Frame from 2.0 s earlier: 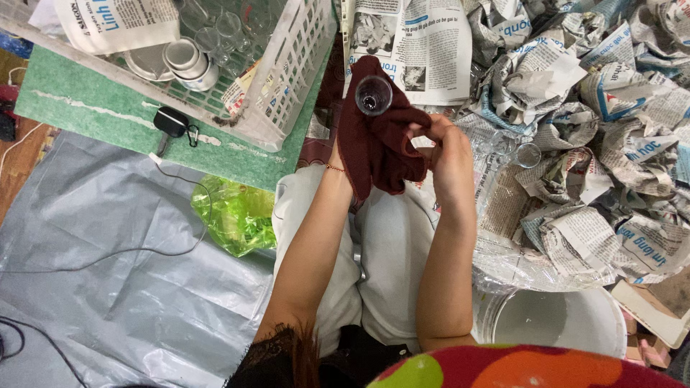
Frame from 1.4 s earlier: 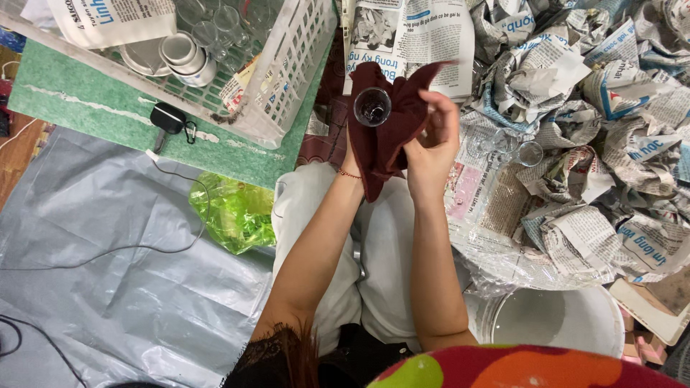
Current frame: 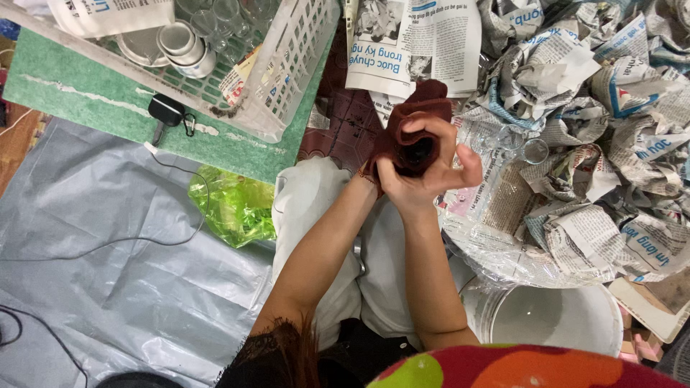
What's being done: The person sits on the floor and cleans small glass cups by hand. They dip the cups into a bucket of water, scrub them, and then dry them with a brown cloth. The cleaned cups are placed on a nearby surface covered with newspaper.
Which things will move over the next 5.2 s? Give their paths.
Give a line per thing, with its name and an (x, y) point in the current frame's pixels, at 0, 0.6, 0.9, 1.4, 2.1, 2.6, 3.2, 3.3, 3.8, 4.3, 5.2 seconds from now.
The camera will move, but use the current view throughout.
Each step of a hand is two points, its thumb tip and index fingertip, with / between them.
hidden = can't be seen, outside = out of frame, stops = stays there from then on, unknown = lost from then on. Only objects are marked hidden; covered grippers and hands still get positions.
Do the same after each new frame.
dark brown cloth: (415, 124) (414, 157) (405, 125) (385, 120) (403, 123) (374, 124) (406, 126) (407, 132) (407, 132) (409, 126) (392, 133)
small clear stemmed glass: (416, 149) (404, 173) (423, 154) (407, 133) (383, 83) (360, 98) (405, 102) (409, 109) (408, 108) (413, 129) hidden
left hand: (411, 114)/(424, 115) (401, 161)/(415, 160) (418, 99)/(412, 112) (392, 106)/(406, 97) (357, 72)/(381, 79) (348, 67)/(371, 53) (379, 75)/(395, 62) (390, 78)/(413, 82) (401, 91)/(423, 89) (411, 104)/(428, 93) (403, 110)/(404, 101)
right hand: (388, 145)/(457, 148) (378, 174)/(422, 155) (400, 145)/(440, 158) (385, 138)/(399, 89) (463, 107)/(423, 77) (403, 109)/(394, 112) (487, 108)/(458, 95) (462, 124)/(447, 93) (403, 143)/(426, 105) (395, 129)/(432, 111) (408, 120)/(421, 130)

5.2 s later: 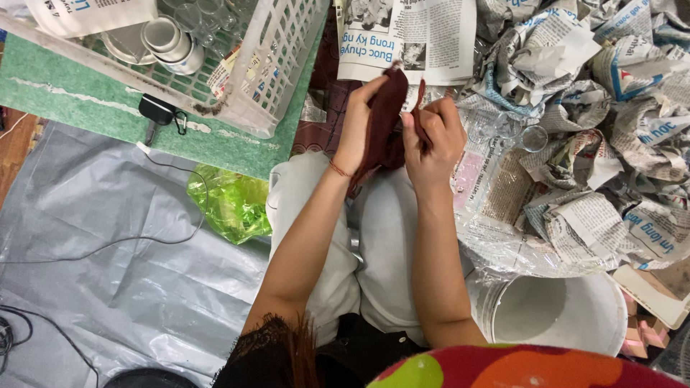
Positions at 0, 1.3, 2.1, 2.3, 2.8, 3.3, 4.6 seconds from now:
dark brown cloth: (388, 124) (397, 132) (448, 146) (431, 145) (442, 151) (436, 151) (418, 132)
small clear stemmed glass: hidden (421, 145) (443, 127) (425, 123) (403, 107) (408, 103) (391, 98)
left hand: (398, 99)/(400, 89) (416, 147)/(427, 114) (425, 119)/(425, 96) (405, 94)/(403, 104) (382, 81)/(382, 96) (378, 76)/(380, 91) (351, 69)/(354, 81)
right hand: (403, 110)/(417, 121) (509, 159)/(469, 150) (518, 138)/(491, 129) (488, 124)/(470, 122) (506, 139)/(505, 132) (460, 108)/(474, 102) (425, 113)/(425, 106)

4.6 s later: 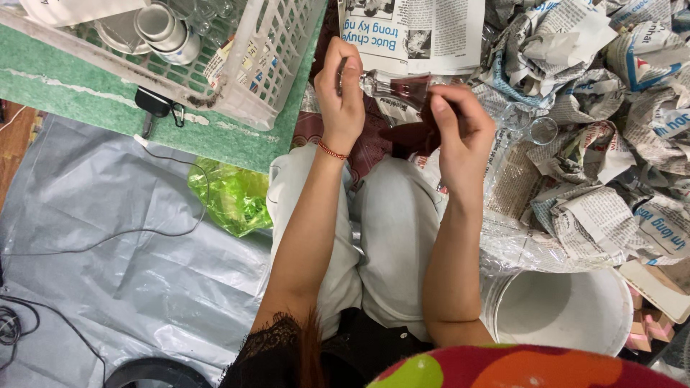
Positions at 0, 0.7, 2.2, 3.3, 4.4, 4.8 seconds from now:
dark brown cloth: (423, 124) (413, 129) (417, 129) (419, 127) (415, 121) (408, 116)
small clear stemmed glass: (394, 87) (395, 108) (400, 107) (402, 101) (409, 88) (399, 82)
left hand: (351, 57)/(354, 69) (369, 73)/(366, 85) (377, 76)/(376, 86) (366, 67)/(367, 77) (370, 78)/(373, 76) (359, 45)/(371, 74)
right hand: (430, 103)/(431, 95) (418, 126)/(416, 111) (416, 116)/(442, 106) (440, 126)/(449, 86) (429, 106)/(447, 89) (413, 108)/(426, 89)

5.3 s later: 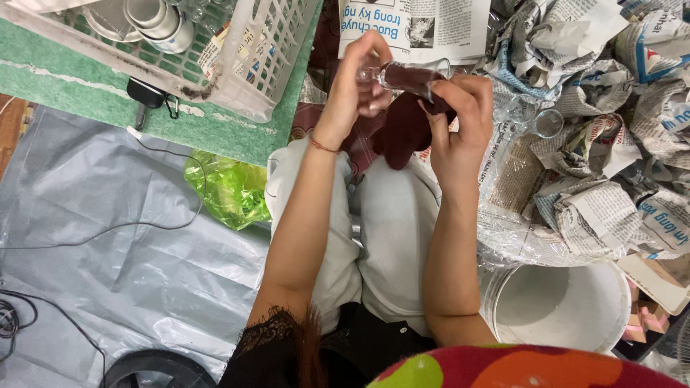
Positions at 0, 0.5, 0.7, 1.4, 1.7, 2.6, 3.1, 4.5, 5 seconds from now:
dark brown cloth: (410, 116) (406, 122) (412, 115) (418, 112) (421, 112) (473, 107) (439, 111) (431, 85) (443, 109)
small clear stemmed glass: (405, 77) (395, 90) (409, 78) (412, 76) (408, 73) (401, 80) (414, 104) (450, 67) (436, 92)
left hand: (359, 37)/(379, 68) (341, 74)/(360, 77) (372, 43)/(384, 69) (366, 46)/(383, 66) (362, 31)/(375, 55) (336, 52)/(355, 68) (379, 42)/(392, 73) (407, 69)/(419, 55) (426, 90)/(419, 36)
right hand: (425, 100)/(435, 85) (419, 103)/(433, 91) (429, 99)/(441, 86) (436, 98)/(449, 89) (427, 99)/(443, 85) (537, 92)/(508, 77) (484, 103)/(492, 55) (408, 98)/(455, 60) (421, 110)/(453, 79)

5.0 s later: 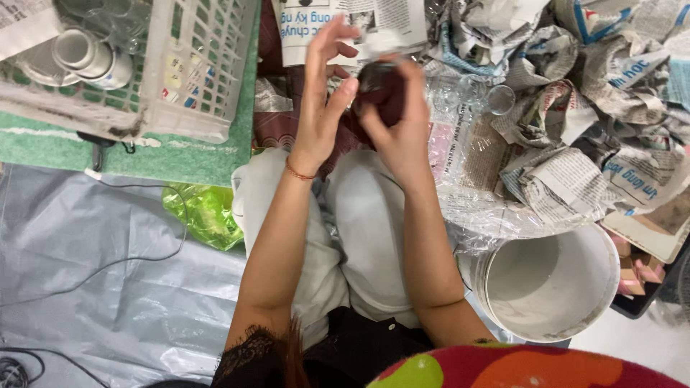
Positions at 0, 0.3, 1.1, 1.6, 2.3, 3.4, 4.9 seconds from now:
dark brown cloth: (385, 99) (388, 131) (445, 196) (445, 184) (434, 166) (446, 183) (445, 184)
small clear stemmed glass: (376, 84) (373, 88) (429, 109) (422, 94) (426, 93) stops
small clear stemmed glass: (499, 101) (499, 101) (499, 101) (499, 101) (499, 101) (504, 110) (559, 101)
small clear stemmed glass: (470, 92) (470, 92) (470, 92) (470, 92) (470, 92) (470, 92) (491, 101)
left hand: (356, 86)/(338, 34) (395, 108)/(396, 88) (438, 121)/(447, 92) (429, 108)/(432, 80) (430, 108)/(436, 69) (434, 148)/(446, 127) (414, 125)/(407, 97)
right hand: (365, 105)/(387, 68) (383, 132)/(389, 109) (460, 201)/(465, 182) (451, 189)/(479, 157) (434, 167)/(449, 145) (481, 122)/(510, 95) (479, 111)/(505, 89)

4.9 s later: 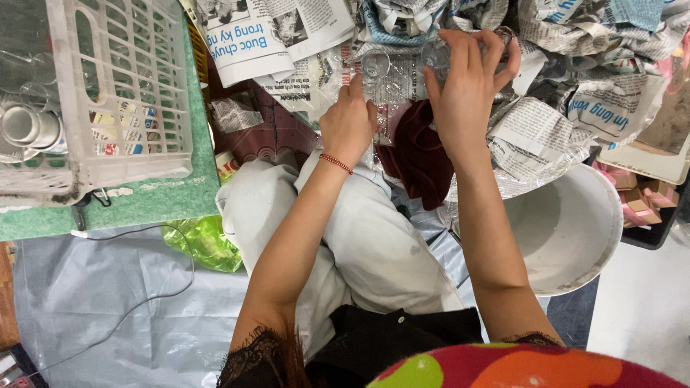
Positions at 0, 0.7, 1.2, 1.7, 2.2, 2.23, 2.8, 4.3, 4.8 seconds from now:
small clear stemmed glass: (375, 68) (383, 63) (383, 70) (400, 58) (399, 57) (399, 57) hidden hidden hidden
left hand: (372, 103)/(356, 75) (372, 85)/(367, 62) (369, 92)/(375, 67) (377, 93)/(382, 63) (377, 84)/(380, 54) (376, 82)/(378, 54) (152, 149)/(178, 124) outside outside
right hand: (429, 71)/(445, 41) (428, 73)/(438, 38) (398, 87)/(383, 56) (406, 75)/(401, 40) (409, 76)/(409, 30) (408, 77)/(407, 31) (198, 176)/(111, 164) (83, 140)/(87, 140) (69, 140)/(65, 141)

